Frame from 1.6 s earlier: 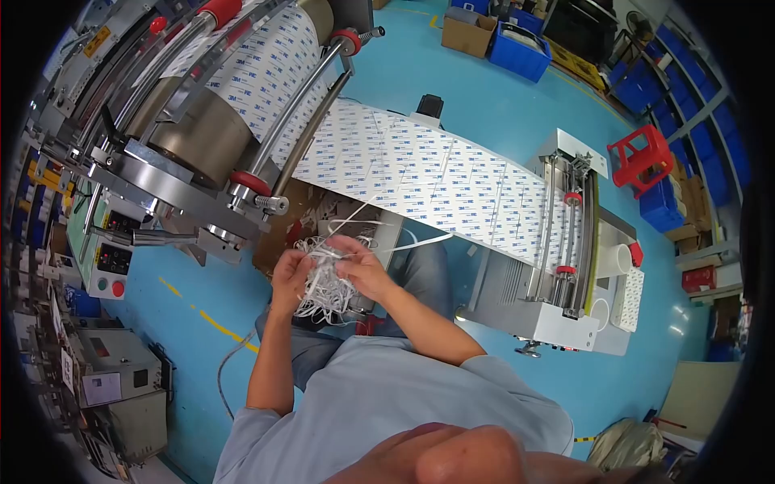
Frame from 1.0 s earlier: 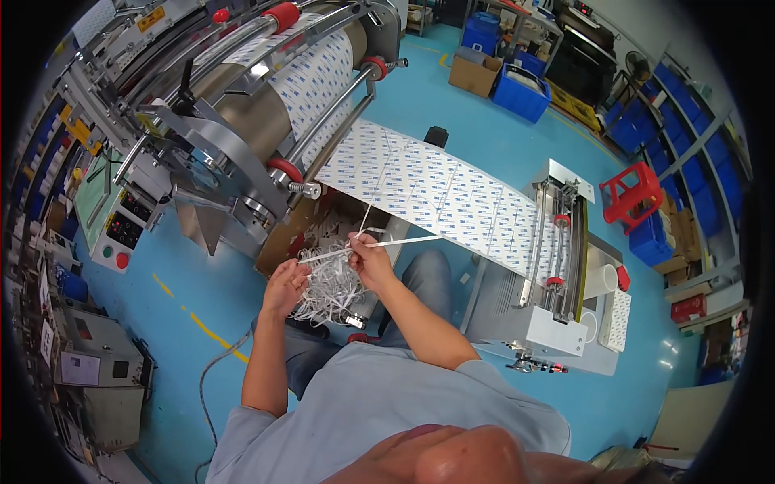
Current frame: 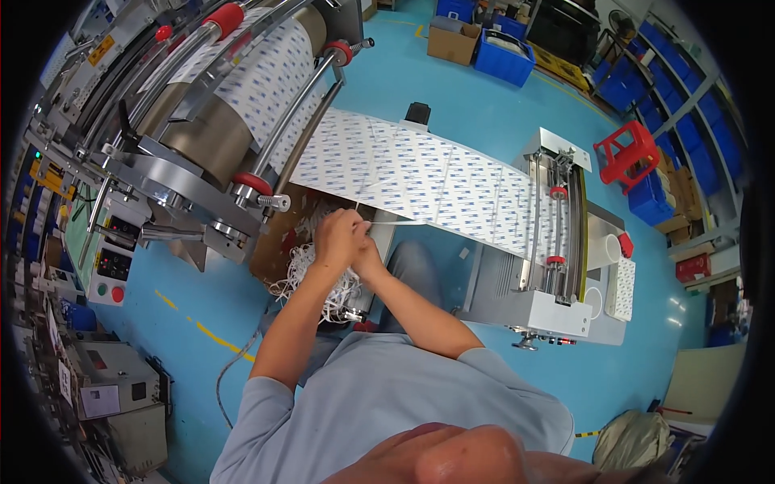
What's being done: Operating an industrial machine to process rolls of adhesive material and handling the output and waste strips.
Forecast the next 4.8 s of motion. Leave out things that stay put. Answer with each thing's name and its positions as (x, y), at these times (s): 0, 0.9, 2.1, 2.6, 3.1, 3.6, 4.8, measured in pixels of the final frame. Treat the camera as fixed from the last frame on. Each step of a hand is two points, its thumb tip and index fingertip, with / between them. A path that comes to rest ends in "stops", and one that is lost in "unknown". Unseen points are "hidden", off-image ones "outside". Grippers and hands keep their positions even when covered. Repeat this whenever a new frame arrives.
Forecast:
tangled bundle of white waste strips: (320, 282) (313, 267) (306, 266) (314, 262) (314, 260) (319, 266) (324, 264)
left hand: (365, 226)/(357, 225) (306, 267)/(300, 263) (317, 212)/(316, 220) (297, 248)/(299, 255) (294, 249)/(281, 236) (344, 218)/(339, 211) (308, 255)/(299, 252)
right hand: (341, 243)/(337, 238) (316, 229)/(315, 215) (309, 244)/(305, 242) (315, 238)/(314, 215) (331, 224)/(327, 216) (332, 234)/(326, 228) (362, 244)/(357, 228)

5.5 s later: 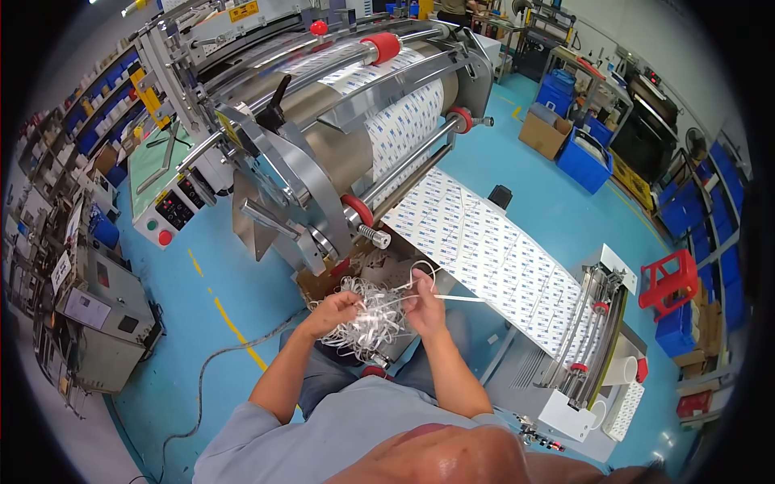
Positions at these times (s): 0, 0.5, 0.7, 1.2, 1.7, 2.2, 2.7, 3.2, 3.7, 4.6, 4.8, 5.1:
tangled bundle of white waste strips: (369, 318) (340, 290) (334, 291) (333, 290) (331, 279) (322, 284) (316, 268) (297, 271) (285, 258) (296, 254) stops
left hand: (359, 312)/(360, 308) (304, 276)/(310, 279) (294, 269)/(308, 273) (279, 277)/(278, 282) (390, 290)/(385, 250) (348, 264)/(345, 259) (302, 257)/(298, 257) (285, 247)/(292, 249) (335, 252)/(327, 228) (290, 249)/(290, 250) (282, 252)/(284, 251) (277, 240)/(277, 240)
right hand: (423, 282)/(417, 272) (352, 274)/(348, 276) (367, 273)/(359, 277) (397, 270)/(389, 272) (369, 279)/(369, 273) (330, 278)/(326, 273) (336, 264)/(345, 249) (354, 237)/(346, 240) (355, 241)/(347, 242) (310, 246)/(323, 226) (328, 226)/(323, 225) (337, 233)/(328, 237)

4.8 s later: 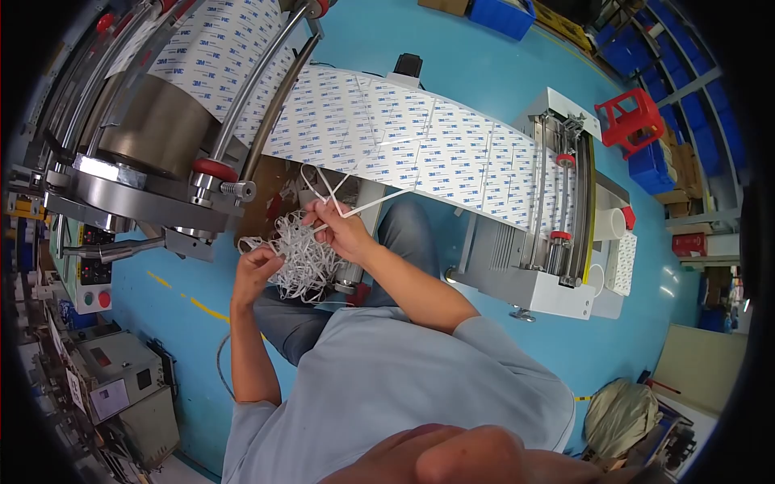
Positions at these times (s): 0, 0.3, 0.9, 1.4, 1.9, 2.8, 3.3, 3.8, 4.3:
tangled bundle of white waste strips: (300, 257) (300, 258) (312, 262) (274, 244) (273, 226) (273, 221) (275, 198) (282, 183) (278, 178)
left hand: (279, 262)/(280, 259) (265, 254)/(264, 251) (373, 209)/(364, 200) (282, 211)/(282, 212) (247, 221)/(252, 223) (306, 173)/(299, 173) (248, 190)/(252, 192) (256, 195)/(257, 196) (255, 194)/(255, 194)
right hand: (322, 207)/(313, 206) (335, 206)/(326, 216) (336, 232)/(333, 222) (284, 236)/(281, 219) (276, 187)/(269, 180) (288, 192)/(282, 187) (311, 212)/(308, 199) (391, 139)/(400, 118) (392, 145)/(397, 128)

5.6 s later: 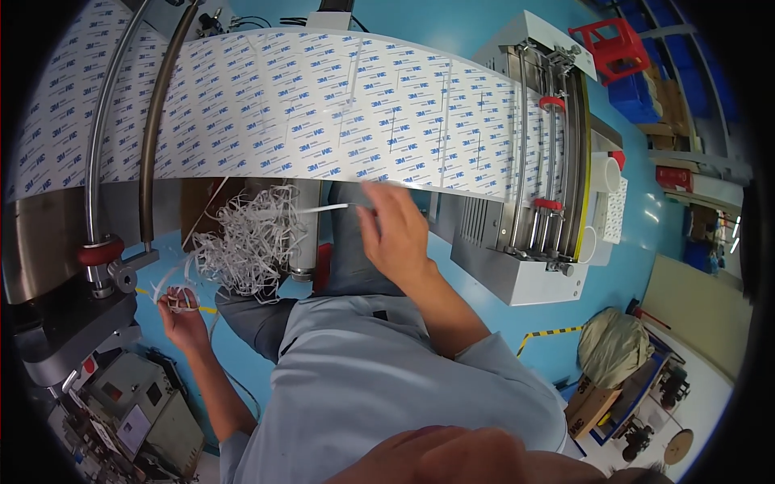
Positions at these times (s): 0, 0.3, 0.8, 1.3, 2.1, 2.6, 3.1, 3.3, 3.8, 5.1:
tangled bundle of white waste strips: (252, 243) (243, 245) (248, 246) (243, 257) (200, 269) (207, 260) (209, 249) (209, 246) (184, 240) (141, 267)
left hand: (160, 306)/(166, 299) (175, 296)/(180, 278) (160, 317)/(164, 320) (166, 308)/(172, 312) (158, 276)/(162, 267) (181, 243)/(184, 229) (218, 222)/(181, 196) (209, 214)/(205, 204) (159, 250)/(166, 249) (162, 225)/(144, 205)
right hand: (367, 211)/(368, 192) (287, 257)/(273, 246) (344, 256)/(344, 244) (334, 194)/(306, 186) (173, 270)/(168, 218) (194, 239)/(195, 227) (210, 238)/(205, 224) (217, 244)/(212, 228) (206, 239)/(195, 220) (160, 231)/(155, 225)

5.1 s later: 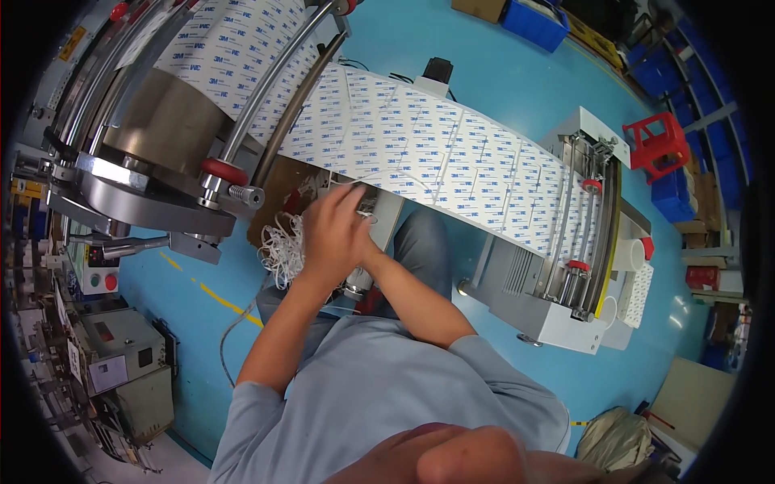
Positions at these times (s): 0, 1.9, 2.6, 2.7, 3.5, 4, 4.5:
tangled bundle of white waste strips: (299, 249) (243, 229) (218, 217) (217, 215) (203, 208) (216, 213) (192, 194)
left hand: (359, 222)/(352, 196) (359, 174)/(361, 152) (196, 203)/(201, 201) (198, 208)/(201, 205) (247, 174)/(243, 165) (210, 191)/(213, 194) (174, 199)/(178, 201)
right hand: (326, 222)/(318, 213) (274, 206)/(272, 209) (225, 201)/(222, 202) (221, 197)/(216, 195) (228, 209)/(224, 195) (225, 224)/(220, 209) (211, 191)/(212, 176)

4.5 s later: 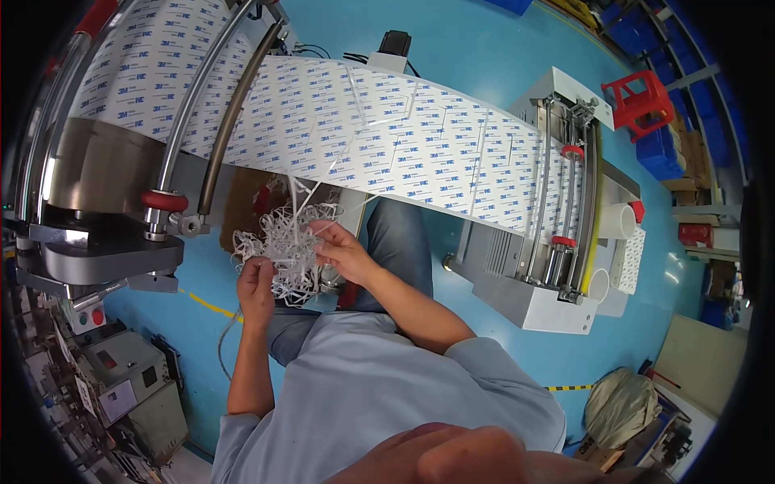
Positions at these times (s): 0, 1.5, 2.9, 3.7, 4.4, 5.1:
tangled bundle of white waste strips: (291, 253) (286, 238) (249, 237) (214, 220) (211, 220) (196, 223)
left hand: (266, 264)/(271, 265) (213, 274)/(219, 273) (186, 267)/(196, 268) (193, 187)/(193, 188) (164, 214)/(169, 211) (161, 217)/(164, 215)
right hand: (318, 247)/(311, 227) (347, 186)/(324, 184) (249, 188)/(245, 203) (195, 225)/(198, 215) (257, 207)/(262, 189) (242, 165)/(236, 165)

